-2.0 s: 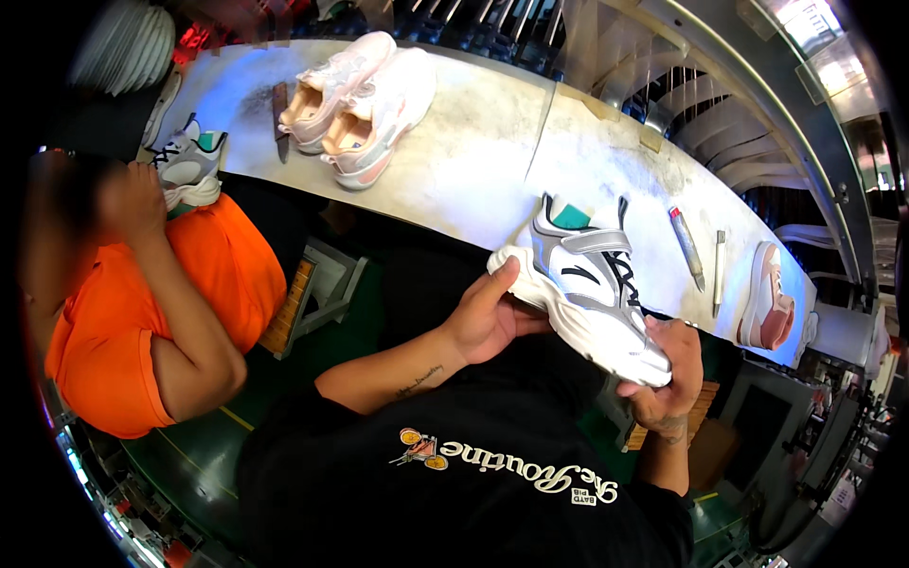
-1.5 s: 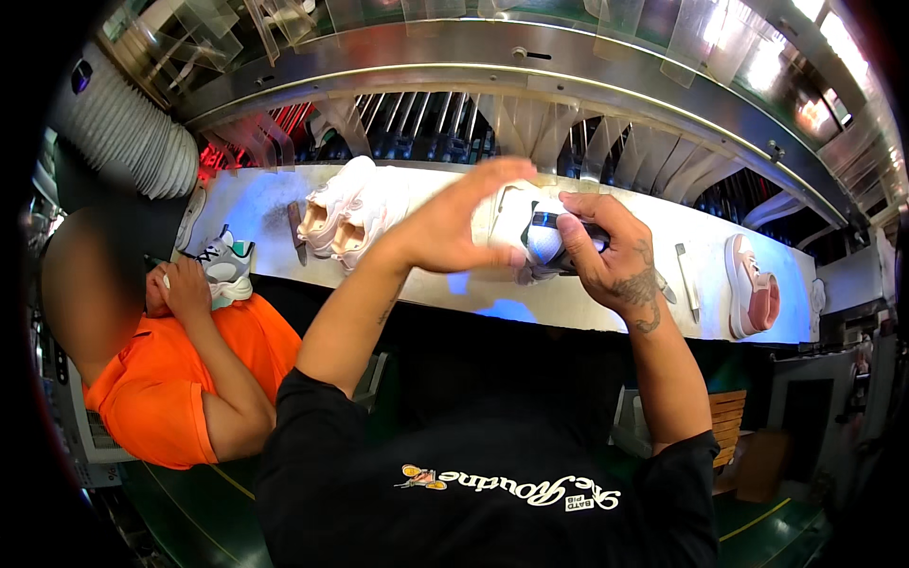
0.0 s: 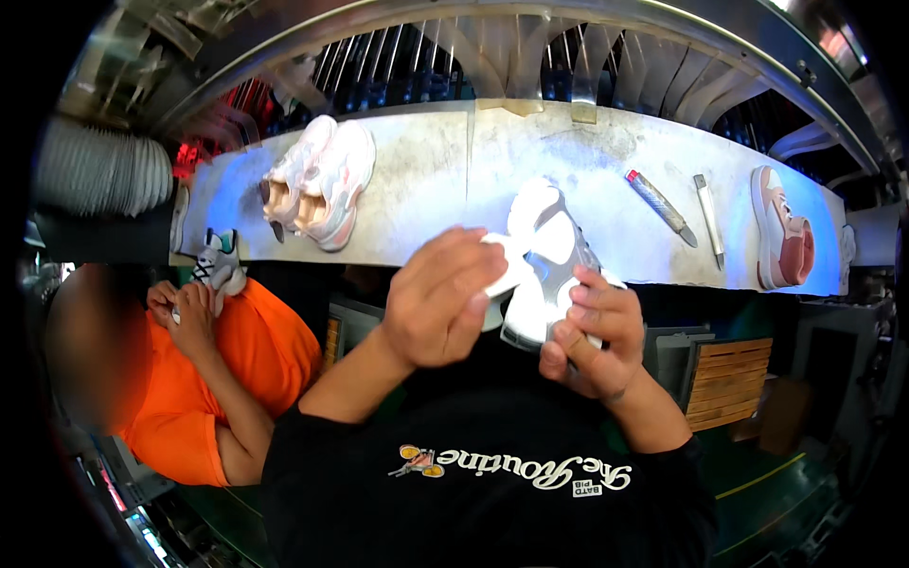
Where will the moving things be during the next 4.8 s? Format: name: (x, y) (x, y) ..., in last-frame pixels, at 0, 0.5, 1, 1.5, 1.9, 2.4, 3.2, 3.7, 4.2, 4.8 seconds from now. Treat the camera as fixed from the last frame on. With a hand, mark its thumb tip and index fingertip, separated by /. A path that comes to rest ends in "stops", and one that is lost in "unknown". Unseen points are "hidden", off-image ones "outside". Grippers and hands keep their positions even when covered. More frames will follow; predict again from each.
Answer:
left hand: (484, 288)/(498, 263) (476, 272)/(489, 253) (505, 310)/(497, 259) (479, 307)/(495, 260) (474, 303)/(483, 278) (483, 289)/(487, 270) (472, 282)/(472, 267) (470, 281)/(470, 266) (454, 275)/(453, 266) (495, 336)/(481, 306)
right hand: (542, 341)/(553, 333) (542, 332)/(554, 325) (547, 332)/(558, 325) (520, 346)/(538, 341) (509, 347)/(529, 349) (516, 344)/(535, 344) (514, 343)/(531, 344) (515, 343)/(534, 346) (530, 355)/(546, 354) (532, 367)/(550, 366)

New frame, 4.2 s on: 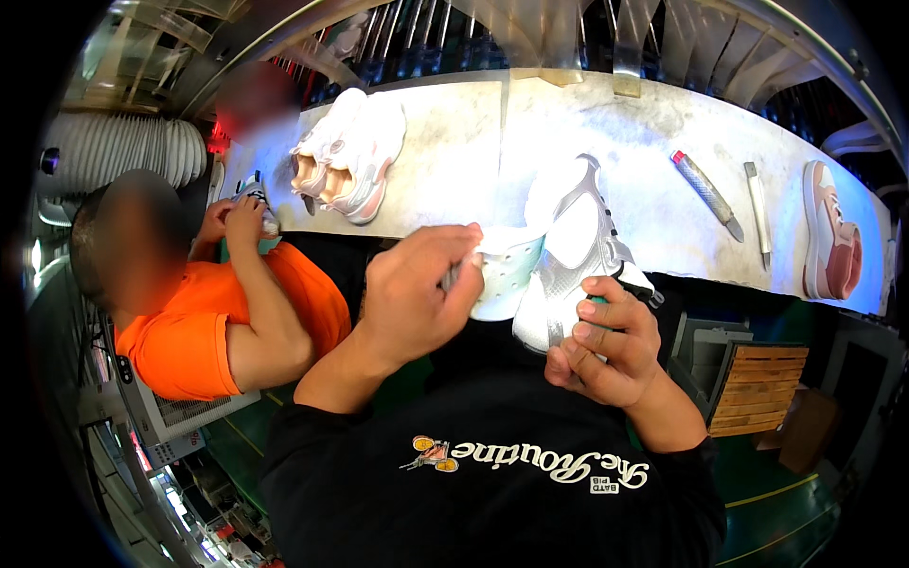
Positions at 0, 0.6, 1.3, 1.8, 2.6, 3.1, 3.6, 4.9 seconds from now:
white and grey sneaker with teal insert: (568, 251) (569, 256) (594, 142) (526, 130) (497, 150) (493, 135) (520, 143) (530, 160)
left hand: (474, 255)/(473, 246) (515, 323)/(500, 291) (526, 112)/(554, 66) (462, 99)/(487, 82) (459, 133)/(471, 101) (466, 141)/(482, 96) (494, 144)/(477, 68) (534, 278)/(535, 147)
right hand: (549, 346)/(565, 349) (551, 359)/(569, 361) (659, 119)/(655, 117) (567, 109)/(583, 114) (522, 125)/(548, 142) (513, 111)/(533, 124) (511, 80)/(540, 80) (532, 242)/(546, 206)

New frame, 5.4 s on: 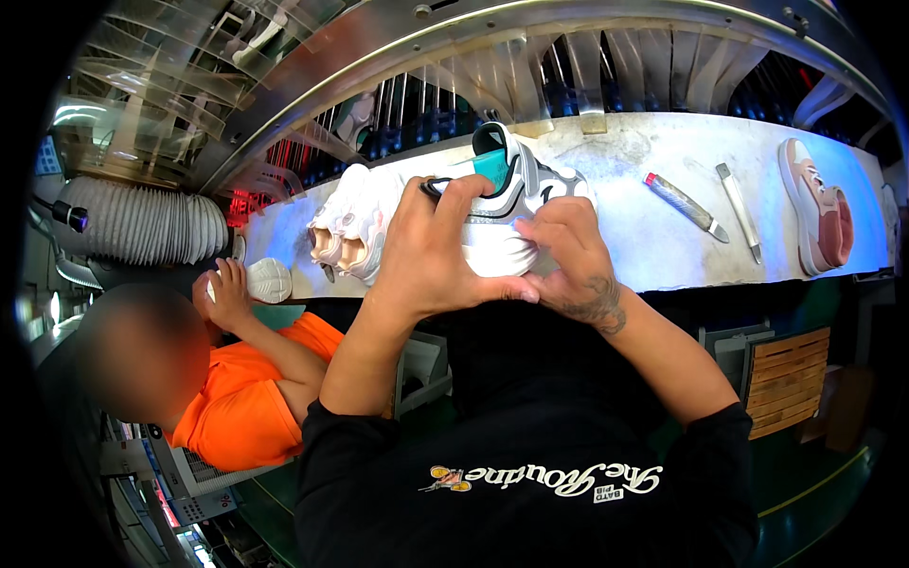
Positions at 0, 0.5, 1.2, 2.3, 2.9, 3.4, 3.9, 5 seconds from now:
white and grey sneaker with teal insert: (508, 206) (505, 209) (496, 210) (488, 206) (481, 209) (487, 212) (478, 206) (490, 213)
left hand: (530, 296)/(486, 186) (521, 293)/(478, 198) (494, 275)/(452, 202) (471, 250)/(433, 219) (477, 253)/(432, 214) (474, 254)/(431, 211) (478, 244)/(430, 202) (467, 232)/(453, 210)
right hand: (514, 273)/(518, 228) (509, 264)/(522, 240) (493, 264)/(503, 244) (487, 266)/(474, 231) (487, 264)/(476, 213) (513, 255)/(527, 170) (505, 247)/(523, 166) (529, 249)/(528, 166)

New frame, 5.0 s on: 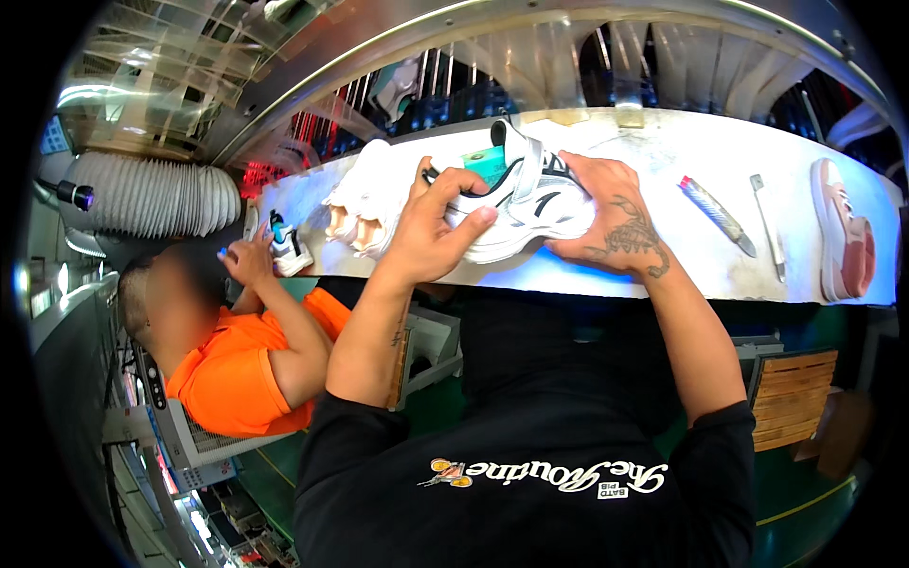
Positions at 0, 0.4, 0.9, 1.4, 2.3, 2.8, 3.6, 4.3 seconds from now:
white and grey sneaker with teal insert: (520, 202) (640, 203) (587, 205) (575, 214) (578, 210) (575, 213) stops
knife with red-tipped wrapped handle: (716, 216) (716, 216) (700, 203) (701, 209) (691, 233) (678, 249) (671, 254) (686, 259)
left hand: (494, 220)/(481, 195) (585, 317)/(631, 177) (556, 222)/(587, 154) (554, 236)/(576, 171) (598, 275)/(587, 170) (609, 255)/(585, 172) (585, 242)/(580, 186) (618, 282)/(580, 184)
right hand: (556, 242)/(562, 154) (633, 235)/(666, 163) (698, 214)/(711, 189) (757, 174)/(709, 191) (728, 192)/(699, 220) (688, 204)/(678, 241) (687, 210)/(677, 244) (705, 214)/(693, 253)

